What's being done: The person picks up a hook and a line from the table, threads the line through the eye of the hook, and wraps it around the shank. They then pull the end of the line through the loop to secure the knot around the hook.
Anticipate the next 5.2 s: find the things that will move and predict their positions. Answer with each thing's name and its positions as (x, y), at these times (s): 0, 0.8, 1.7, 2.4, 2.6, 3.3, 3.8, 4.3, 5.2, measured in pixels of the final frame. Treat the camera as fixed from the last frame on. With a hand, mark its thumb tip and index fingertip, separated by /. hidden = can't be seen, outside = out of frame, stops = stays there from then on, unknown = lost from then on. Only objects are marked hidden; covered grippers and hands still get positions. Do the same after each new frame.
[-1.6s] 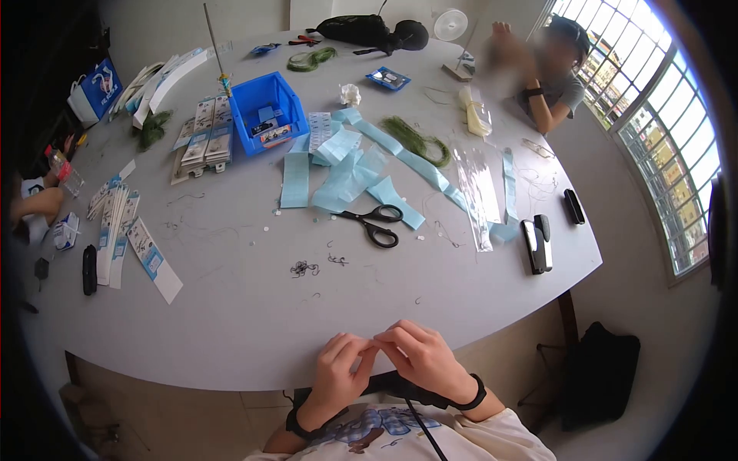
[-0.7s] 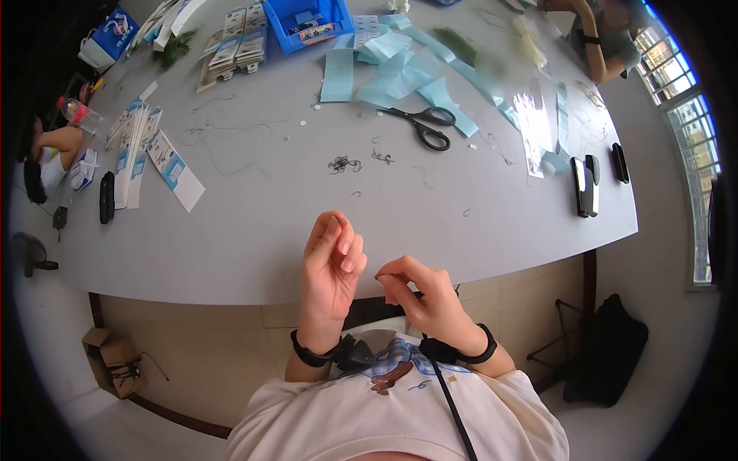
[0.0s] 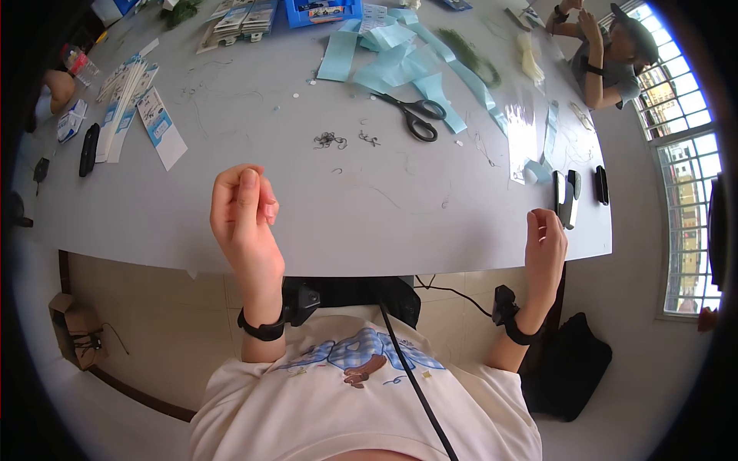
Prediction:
small fishing hook: (444, 205) (444, 205) (448, 192) (435, 185) (444, 191) (454, 213) (420, 220) (429, 215) (447, 204)
long thin fishing line: (386, 198) (425, 228) (425, 233) (413, 223) (412, 222) (404, 224) (403, 219) stops
left hand: (245, 171)/(257, 171) (421, 236)/(421, 230) (422, 238)/(420, 234) (408, 227)/(407, 228) (406, 226)/(406, 224) (400, 228)/(399, 226) (398, 224)/(401, 218) (398, 220)/(398, 217) (395, 220)/(395, 222)
right hand: (536, 214)/(537, 217) (464, 215)/(461, 200) (452, 199)/(455, 192) (444, 197)/(443, 189) (457, 204)/(455, 193) (465, 228)/(462, 217) (433, 242)/(429, 225) (440, 234)/(435, 218) (456, 217)/(456, 204)

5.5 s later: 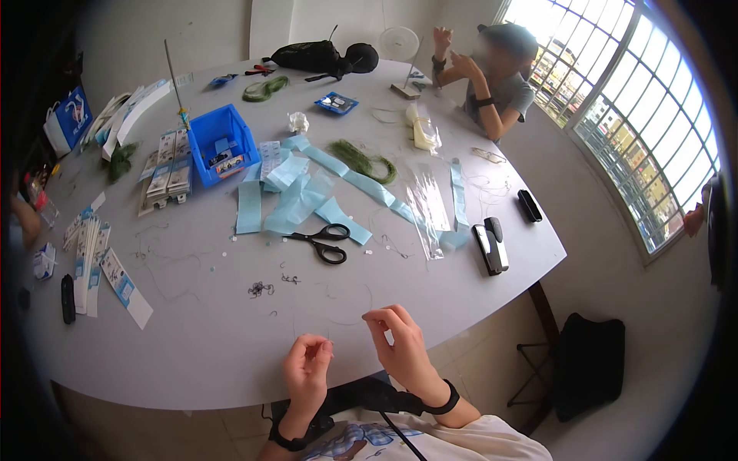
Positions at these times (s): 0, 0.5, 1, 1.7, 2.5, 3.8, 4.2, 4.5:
small fishing hook: (362, 317) (347, 322) (340, 335) (337, 340) stops
right hand: (373, 322)/(369, 316) (357, 334)/(353, 323) (350, 346)/(347, 335) (350, 350)/(342, 337) (349, 350)/(341, 334) (350, 350)/(349, 342) stops

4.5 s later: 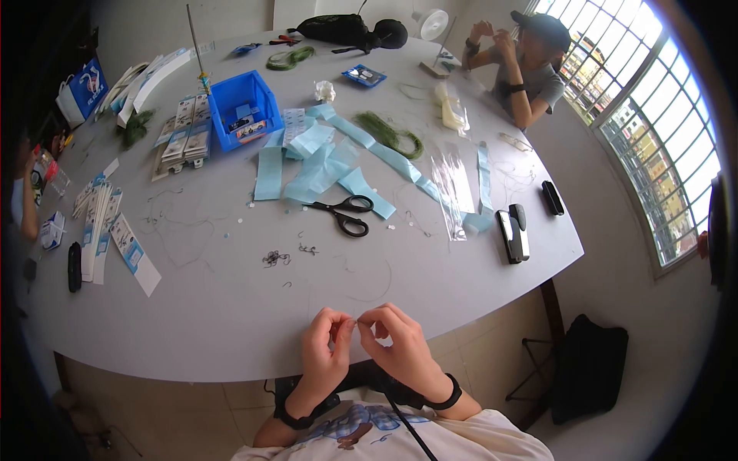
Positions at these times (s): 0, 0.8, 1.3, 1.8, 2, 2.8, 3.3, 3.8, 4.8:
black and silver stapler: (513, 234) (513, 234) (513, 234) (516, 229) (512, 231) (550, 237) stops
short green thread: hidden hidden hidden hidden hidden (513, 221) (510, 216) (531, 209) (523, 179)
right hand: (364, 330)/(364, 322) (367, 327)/(367, 319) (365, 326)/(366, 317) (509, 236)/(531, 220) (514, 245)/(525, 243) (550, 240)/(555, 247) (511, 216)/(516, 219) (532, 206)/(530, 210) (525, 178)/(523, 180)

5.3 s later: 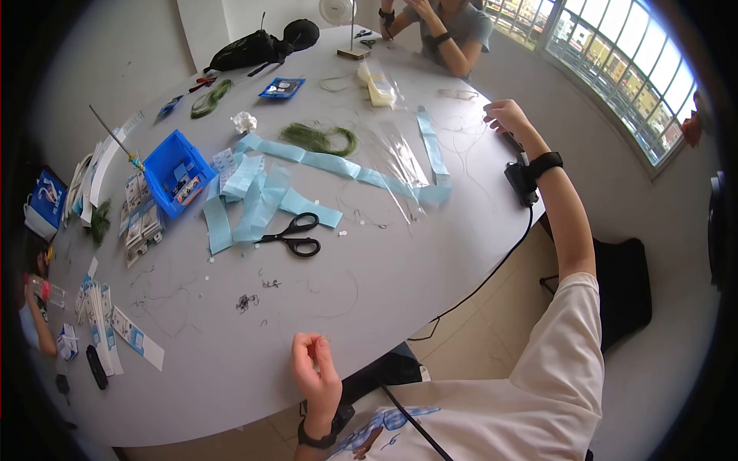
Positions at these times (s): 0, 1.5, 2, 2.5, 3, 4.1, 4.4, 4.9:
small fishing hook: (321, 337) (338, 350) (344, 350) (346, 349) (338, 348) (342, 346) (340, 344) (341, 340)
long thin fishing line: (321, 337) (337, 351) (343, 351) (345, 351) (338, 350) (340, 348) (338, 345) (340, 342)
short green thread: (484, 108) (347, 342) (352, 340) (353, 341) (341, 343) (345, 339) stops
left hand: (321, 342)/(322, 343) (335, 352)/(332, 354) (339, 355)/(337, 355) (343, 353)/(339, 355) (341, 350)/(337, 354) (339, 350)/(336, 353) (336, 347)/(334, 353) (339, 343)/(337, 347)
right hand: (488, 109)/(483, 110) (348, 353)/(347, 346) (357, 348)/(357, 343) (355, 349)/(354, 345) (343, 344)/(342, 343) (349, 343)/(350, 342) (349, 339)/(350, 338) (350, 335)/(352, 333)

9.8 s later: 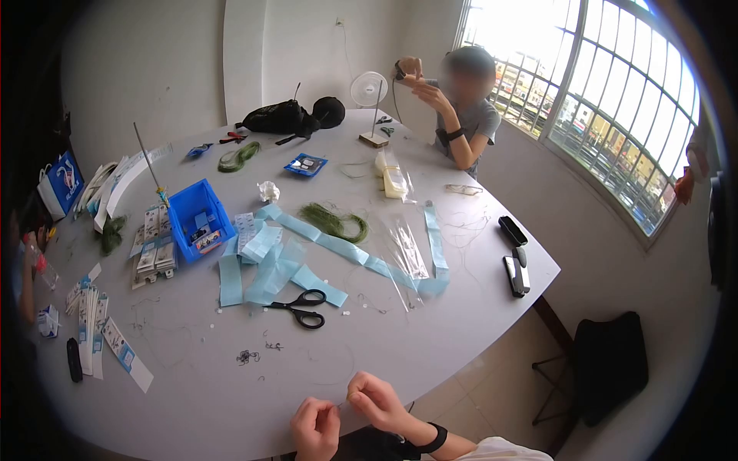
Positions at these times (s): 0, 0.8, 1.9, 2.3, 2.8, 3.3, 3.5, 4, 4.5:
short green thread: (346, 396) (346, 398) (346, 398) (345, 398) (344, 396) (331, 398) (333, 399) stops
right hand: (352, 396)/(352, 399) (352, 393)/(352, 397) (353, 392)/(355, 398) (351, 394)/(352, 397) (353, 394)/(354, 398) (337, 405)/(333, 400) (338, 401)/(339, 402) (339, 397)/(345, 400) (341, 398)/(345, 401)

